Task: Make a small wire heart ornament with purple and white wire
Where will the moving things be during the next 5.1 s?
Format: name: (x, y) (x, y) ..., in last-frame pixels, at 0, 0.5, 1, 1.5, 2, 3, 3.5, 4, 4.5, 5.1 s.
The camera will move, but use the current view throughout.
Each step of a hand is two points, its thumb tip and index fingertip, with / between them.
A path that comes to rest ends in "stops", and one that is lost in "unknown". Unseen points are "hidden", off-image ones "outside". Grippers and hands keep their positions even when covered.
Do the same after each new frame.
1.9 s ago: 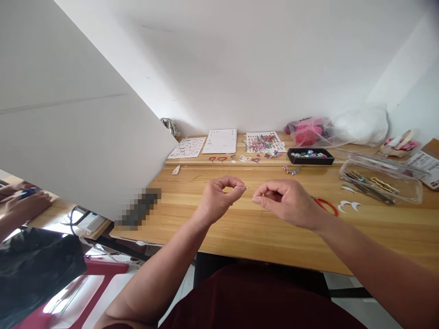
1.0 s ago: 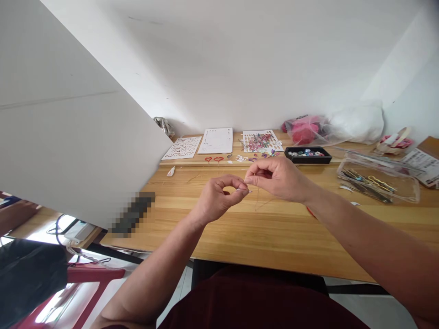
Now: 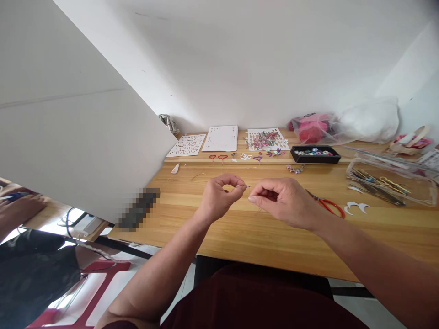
small purple and white wire ornament: (248, 186) (247, 187) (248, 189) (250, 191) (253, 194) (246, 190) (250, 196) (245, 191) (245, 190) (247, 194)
left hand: (247, 185)/(244, 189) (245, 185)/(243, 188) (247, 187)/(244, 190) (250, 191)/(247, 193) (253, 193)/(249, 195) (246, 189)/(242, 193) (250, 194)/(246, 196) (245, 188)/(241, 192) (246, 188)/(241, 193) (247, 192)/(243, 195)
right hand: (251, 198)/(255, 203) (250, 200)/(255, 206) (249, 193)/(254, 198) (250, 189)/(256, 194) (250, 187)/(254, 191) (251, 198)/(253, 202) (248, 185)/(249, 189) (252, 194)/(251, 197) (246, 193)/(249, 194) (248, 184)/(249, 188)

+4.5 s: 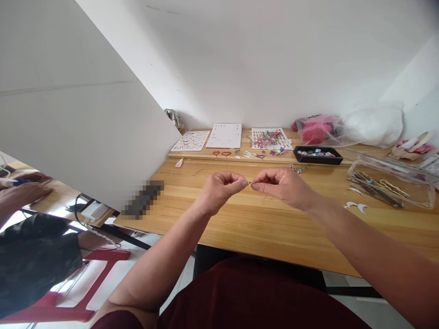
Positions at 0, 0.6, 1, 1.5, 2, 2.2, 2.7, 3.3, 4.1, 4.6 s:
right hand: (251, 185)/(253, 187) (253, 177)/(253, 181) (249, 186)/(252, 190) (255, 182)/(254, 187) (249, 181)/(251, 183) (248, 180)/(250, 182) stops

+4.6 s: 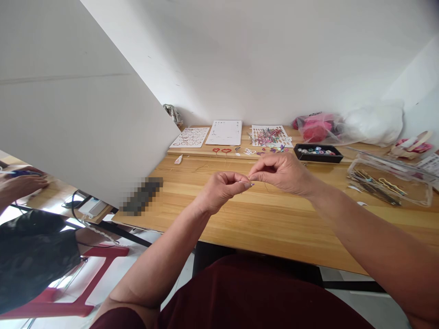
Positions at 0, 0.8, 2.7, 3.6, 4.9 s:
small purple and white wire ornament: (252, 185) (248, 177) (264, 176) (256, 147) (255, 151)
left hand: (254, 183)/(248, 187) (248, 175)/(244, 180) (259, 177)/(262, 174) (256, 145)/(253, 150) (255, 149)/(252, 153)
right hand: (248, 176)/(251, 179) (249, 185)/(251, 189) (268, 161)/(267, 167) (259, 142)/(259, 147) (255, 146)/(256, 151)

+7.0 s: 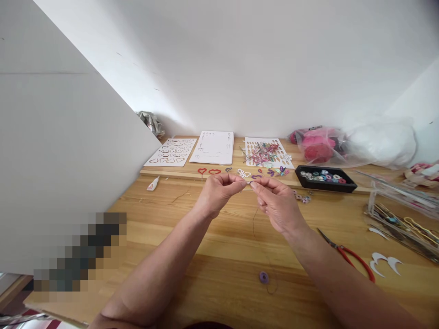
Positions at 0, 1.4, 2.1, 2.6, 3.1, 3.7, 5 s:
small purple and white wire ornament: (249, 184) (248, 185) (247, 191) (244, 195) (243, 200) (243, 199) (251, 189)
left hand: (250, 181)/(243, 186) (250, 184)/(243, 187) (250, 187)/(244, 191) (246, 191)/(240, 196) (250, 194)/(242, 199) (251, 194)/(242, 200) (253, 188)/(247, 188)
right hand: (251, 183)/(252, 185) (249, 188)/(251, 188) (249, 190)/(250, 195) (251, 192)/(251, 197) (250, 196)/(250, 201) (250, 195)/(251, 201) (255, 187)/(253, 187)

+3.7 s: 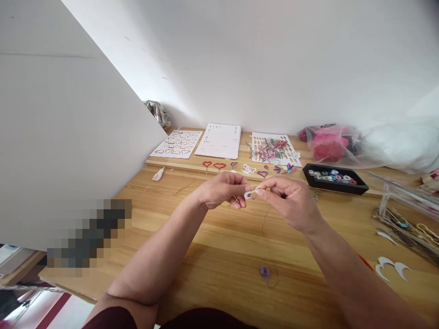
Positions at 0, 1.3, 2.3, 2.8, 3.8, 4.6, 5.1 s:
small purple and white wire ornament: (250, 194) (259, 183) (259, 183) (261, 186) (256, 183) (254, 187) (257, 185)
left hand: (259, 188)/(248, 194) (262, 182)/(255, 183) (260, 183)/(259, 182) (261, 186)/(256, 188) (259, 173)/(257, 189) (259, 188)/(254, 190) (257, 186)/(255, 187)
right hand: (257, 190)/(258, 196) (263, 182)/(260, 182) (264, 184)/(262, 186) (264, 187)/(263, 187) (263, 181)/(262, 185) (260, 182)/(261, 187) (263, 180)/(263, 185)

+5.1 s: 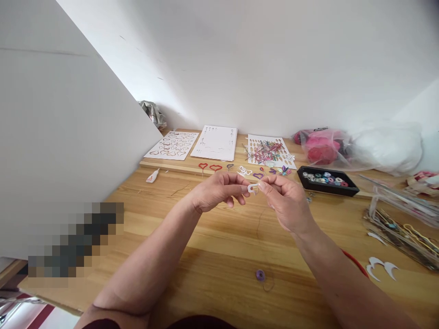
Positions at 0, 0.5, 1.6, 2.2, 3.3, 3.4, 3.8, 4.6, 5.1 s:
left hand: (252, 189)/(251, 190) (249, 173)/(252, 183) (257, 186)/(249, 188) (253, 177)/(246, 183) (251, 178)/(244, 181) (250, 180)/(244, 182) (251, 196)/(247, 197) (255, 184)/(247, 187) (247, 181)/(242, 183)
right hand: (258, 182)/(258, 187) (256, 183)/(256, 188) (256, 183)/(257, 188) (254, 184)/(258, 184) (252, 189)/(254, 191) (252, 191)/(251, 193) (258, 192)/(258, 196) (257, 183)/(258, 187) (249, 191)/(250, 196)

